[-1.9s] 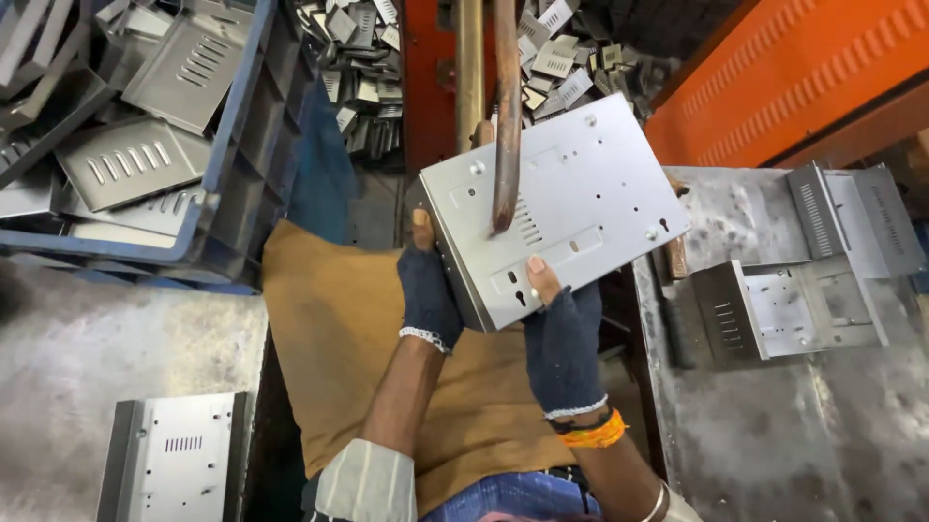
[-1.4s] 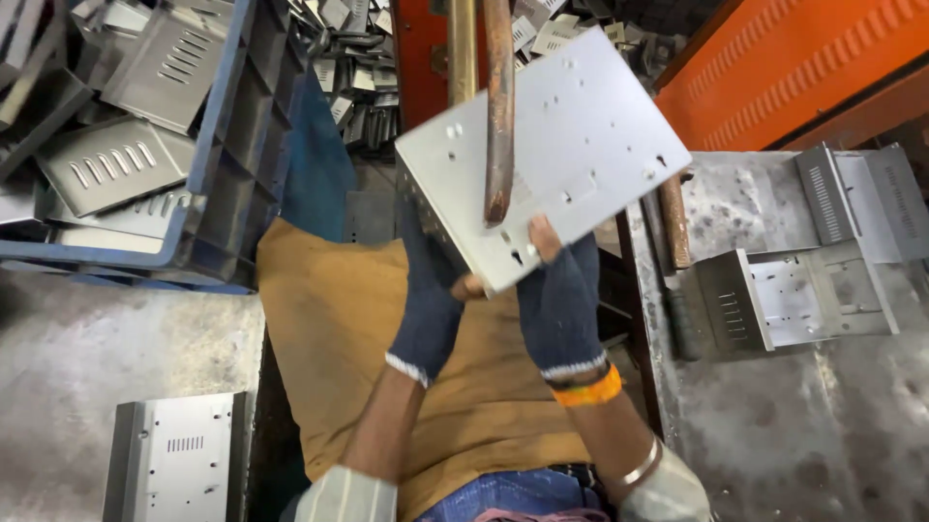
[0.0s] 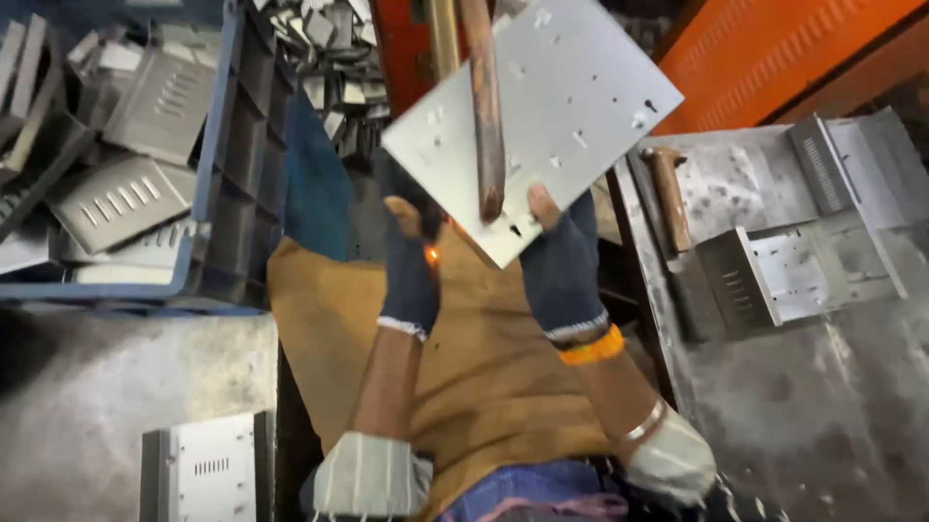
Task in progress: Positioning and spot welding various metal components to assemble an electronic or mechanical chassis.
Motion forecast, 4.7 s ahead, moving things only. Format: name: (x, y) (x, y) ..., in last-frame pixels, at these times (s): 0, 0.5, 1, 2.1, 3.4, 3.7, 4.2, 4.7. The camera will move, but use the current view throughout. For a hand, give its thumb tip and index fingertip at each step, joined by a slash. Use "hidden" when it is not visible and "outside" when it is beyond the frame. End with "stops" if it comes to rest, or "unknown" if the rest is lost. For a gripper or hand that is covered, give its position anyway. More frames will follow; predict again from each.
grey sheet-metal chassis: (531, 128) (548, 157) (561, 147) (522, 131) (485, 119) (511, 238) (576, 195) (573, 195)
left hand: (393, 203)/(422, 173) (444, 227)/(461, 192) (449, 231)/(462, 202) (486, 258)/(464, 212) (423, 230)/(386, 204) (428, 219)/(383, 209) (495, 243)/(454, 158) (484, 260)/(454, 173)
right hand: (540, 202)/(550, 161) (580, 185)/(576, 164) (585, 188)/(590, 155) (571, 151)/(561, 123) (548, 161)/(528, 140) (563, 200)/(586, 147) (522, 190)/(545, 213) (515, 211)/(539, 222)

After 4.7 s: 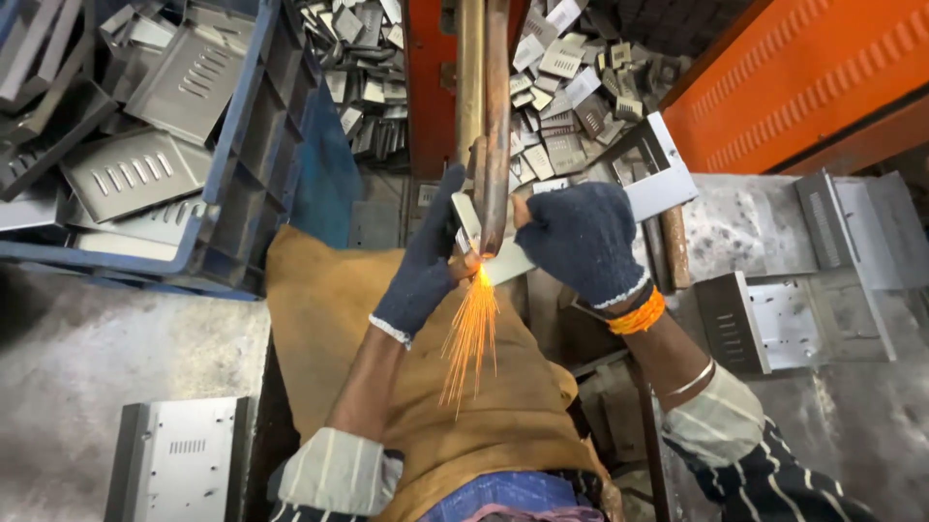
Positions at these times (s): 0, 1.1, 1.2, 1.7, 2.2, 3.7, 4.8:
grey sheet-metal chassis: (573, 206) (516, 344) (470, 323) (434, 207) (432, 194) (846, 282) (782, 317)
left hand: (480, 263)/(457, 174) (387, 302)/(386, 307) (436, 257)/(414, 292) (468, 200)/(428, 217) (465, 215)/(441, 215) (760, 455)/(819, 427) (245, 446)/(228, 443)
right hand: (515, 216)/(538, 230) (575, 283)/(564, 265) (590, 263)/(585, 239) (494, 266)/(524, 192) (496, 271)/(521, 196) outside/(920, 339) (320, 391)/(328, 392)

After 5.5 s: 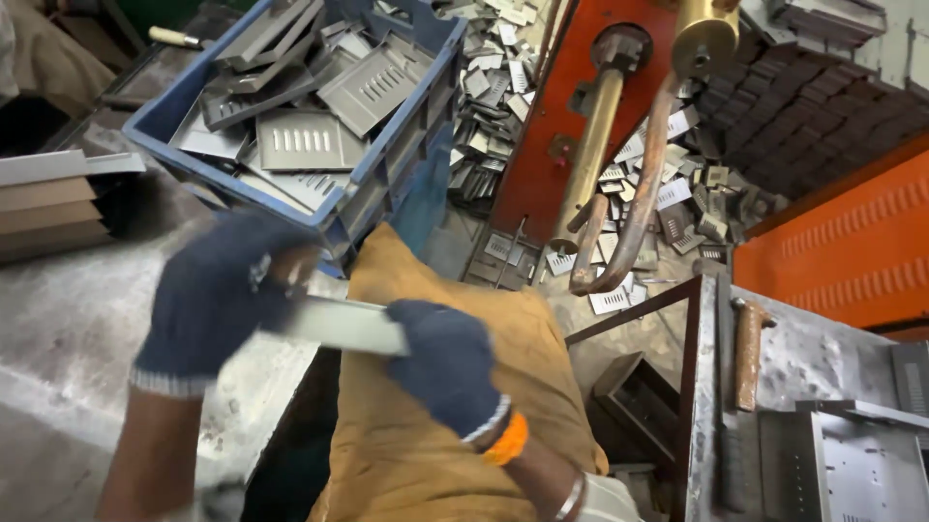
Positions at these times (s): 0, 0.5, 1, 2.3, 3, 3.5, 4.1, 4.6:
grey sheet-metal chassis: (331, 322) (456, 248) (452, 253) (677, 264) (675, 298) (713, 270) (721, 219) (718, 219)
louvered metal side panel: (372, 87) (363, 91) (337, 133) (483, 288) (534, 303) (553, 281) (568, 231) (562, 226)
left hand: (304, 274)/(304, 239) (343, 148)/(348, 135) (333, 122)/(297, 105) (460, 283)/(506, 283) (524, 278)/(546, 285) (573, 321)/(539, 239) (588, 262)/(554, 192) (580, 268)/(554, 198)
right hand: (389, 362)/(389, 314) (459, 318)/(502, 309) (455, 323)/(496, 312) (653, 324)/(650, 300) (616, 362)/(639, 333) (637, 330)/(656, 299) (641, 278)/(667, 253) (635, 285)/(669, 262)

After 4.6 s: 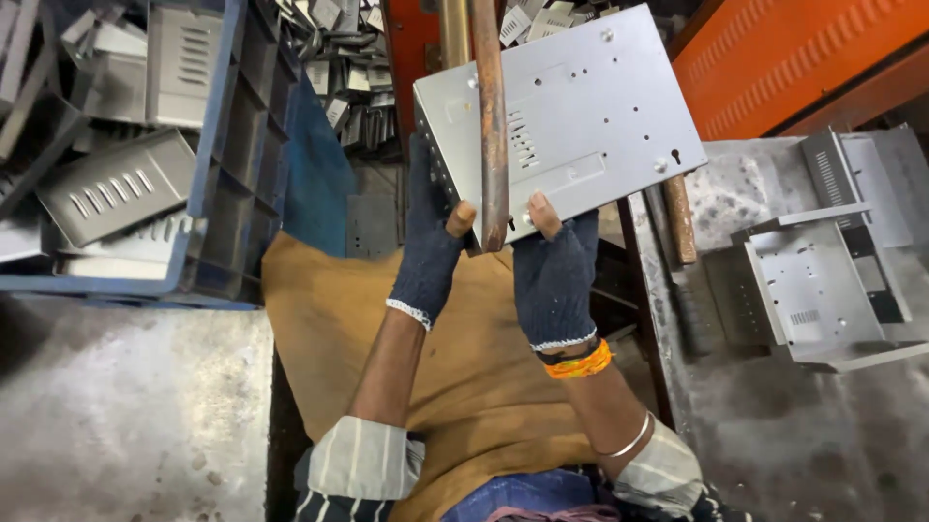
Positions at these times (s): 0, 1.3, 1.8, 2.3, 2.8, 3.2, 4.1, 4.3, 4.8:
grey sheet-metal chassis: (559, 123) (564, 159) (563, 151) (547, 145) (539, 136) (501, 153) (501, 140) (529, 143) (549, 144)
louvered metal side panel: (438, 171) (531, 274) (532, 280) (543, 265) hidden hidden hidden hidden (534, 264)
left hand: (474, 211)/(425, 138) (457, 244)/(472, 214) (449, 245)/(460, 221) (508, 279)/(454, 203) (489, 274)/(441, 207) (444, 273)/(414, 214) (439, 268)/(423, 228) (492, 280)/(448, 214) (488, 260)/(446, 223)
right hand: (538, 204)/(566, 159) (592, 208)/(598, 173) (587, 205)/(598, 172) (594, 164)/(587, 144) (592, 170)/(578, 138) (557, 178)/(560, 128) (567, 163)/(554, 121) (589, 166)/(576, 131) (616, 180)/(586, 160)

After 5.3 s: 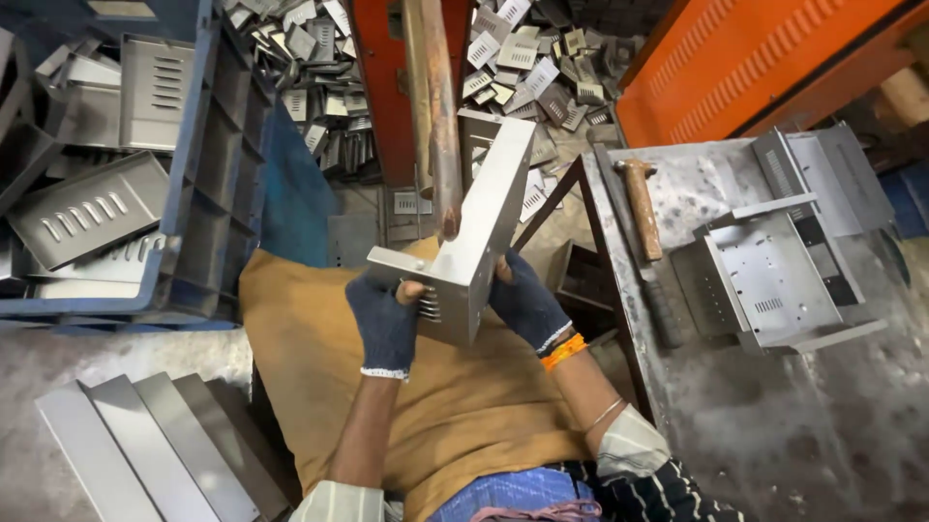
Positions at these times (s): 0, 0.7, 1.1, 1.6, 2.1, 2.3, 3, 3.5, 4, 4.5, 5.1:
grey sheet-metal chassis: (464, 232) (482, 316) (486, 315) (483, 315) (493, 312) (497, 312) (505, 279) (510, 222) (519, 218) (516, 205) (450, 346)
louvered metal side panel: (428, 302) (469, 347) (475, 339) (471, 330) (482, 330) (478, 337) (418, 286) (412, 235) (421, 234) (419, 216) hidden
wooden-handled hammer: (642, 207) (634, 204) (663, 204) (610, 342) (608, 289) (636, 220) stops
left hand: (422, 274)/(413, 281) (461, 302)/(457, 323) (465, 291)/(462, 321) (450, 274)/(447, 325) (465, 280)/(463, 324) (463, 280)/(457, 328) (413, 279)/(400, 248) (430, 273)/(404, 182) (436, 268)/(415, 180) (425, 235)/(422, 192) (355, 319)/(370, 333)
right hand: (504, 253)/(474, 242) (623, 217)/(650, 220) (660, 228)/(646, 233) (593, 313)/(586, 291) (588, 253)/(591, 238) (620, 228)/(640, 204) (499, 238)/(525, 264) (499, 188)/(530, 217) (503, 190)/(530, 220) (494, 165)/(524, 194) (553, 308)/(551, 301)

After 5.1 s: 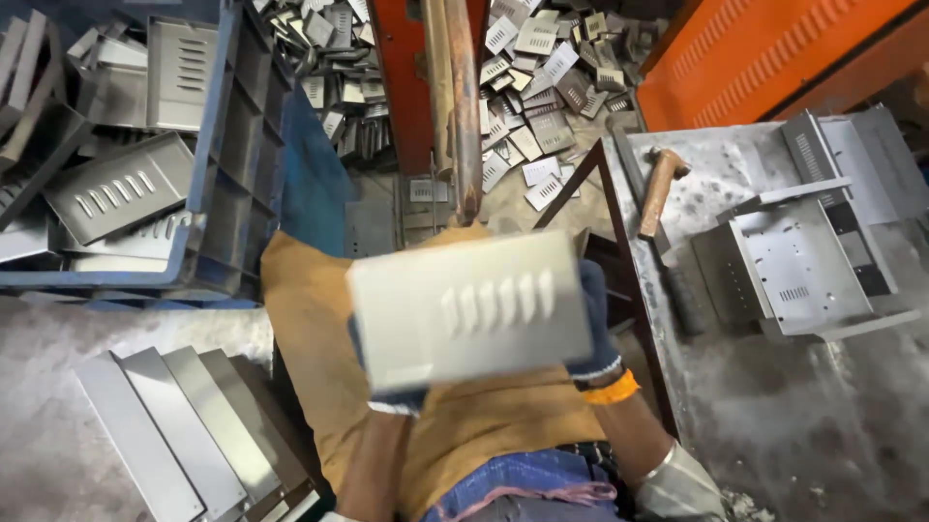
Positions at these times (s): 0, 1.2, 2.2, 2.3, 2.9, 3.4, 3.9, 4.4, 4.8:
grey sheet-metal chassis: (467, 309) (364, 183) (386, 171) (383, 177) (595, 328) (818, 253) (788, 249) stops
bent sheet-metal chassis base: (138, 438) (138, 438) (138, 438) (138, 438) (138, 438) (138, 438) (138, 438) (138, 438) (68, 427)
left hand: (375, 285)/(387, 301) (417, 191)/(399, 190) (440, 160)/(414, 168) (431, 173)/(409, 178) (704, 341)/(674, 336) (712, 346)/(715, 333) (621, 322)/(644, 302) (185, 387)/(94, 414) (174, 385)/(99, 379)
right hand: (566, 278)/(564, 272) (455, 245)/(480, 167) (510, 182)/(494, 157) (513, 187)/(488, 164) (773, 260)/(738, 303) (756, 245)/(782, 232) (674, 239)/(686, 239) (365, 347)/(353, 312) (351, 363)/(335, 331)

